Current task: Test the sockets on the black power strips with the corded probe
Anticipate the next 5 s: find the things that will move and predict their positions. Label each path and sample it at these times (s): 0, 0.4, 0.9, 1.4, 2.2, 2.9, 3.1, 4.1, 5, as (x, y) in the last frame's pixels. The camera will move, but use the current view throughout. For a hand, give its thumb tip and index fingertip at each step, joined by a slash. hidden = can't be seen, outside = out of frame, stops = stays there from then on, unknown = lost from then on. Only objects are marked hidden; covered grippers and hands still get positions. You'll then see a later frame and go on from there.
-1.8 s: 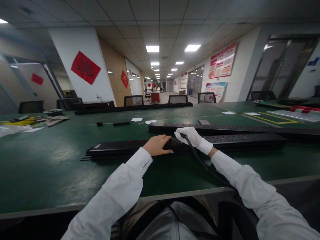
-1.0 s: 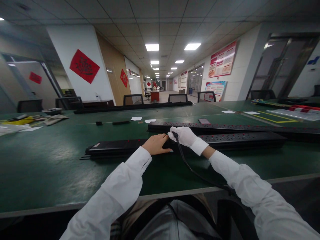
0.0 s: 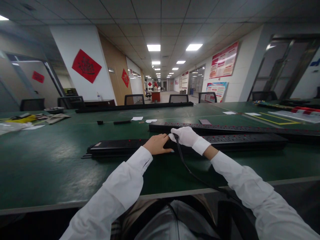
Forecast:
black corded test probe: (176, 137) (176, 139) (176, 140) (179, 138) (183, 137) stops
right hand: (171, 134)/(175, 134) (171, 137)/(173, 135) (171, 137)/(174, 136) (174, 137)/(177, 137) (177, 135)/(181, 138) stops

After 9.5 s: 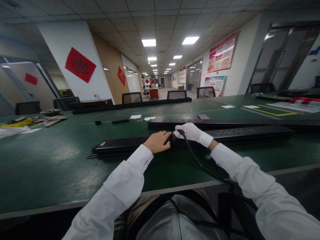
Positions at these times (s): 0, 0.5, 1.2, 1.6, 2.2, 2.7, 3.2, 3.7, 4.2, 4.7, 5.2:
left hand: (169, 142)/(172, 133) (170, 146)/(172, 133) (170, 147)/(172, 134) (170, 141)/(172, 133) (170, 144)/(172, 133) (169, 149)/(172, 134) (170, 146)/(172, 134) (169, 141)/(172, 133) (169, 146)/(172, 134) (174, 149)/(173, 133) (174, 147)/(172, 132)

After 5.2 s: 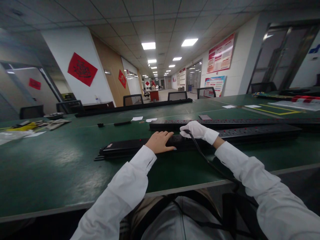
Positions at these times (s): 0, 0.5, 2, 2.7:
black corded test probe: (187, 132) (193, 131) (179, 137) (182, 136)
long black power strip: (198, 140) (201, 140) (202, 141) (208, 140)
right hand: (183, 132)/(187, 134) (186, 126)/(191, 129) (174, 135)/(177, 134) (177, 134)/(180, 134)

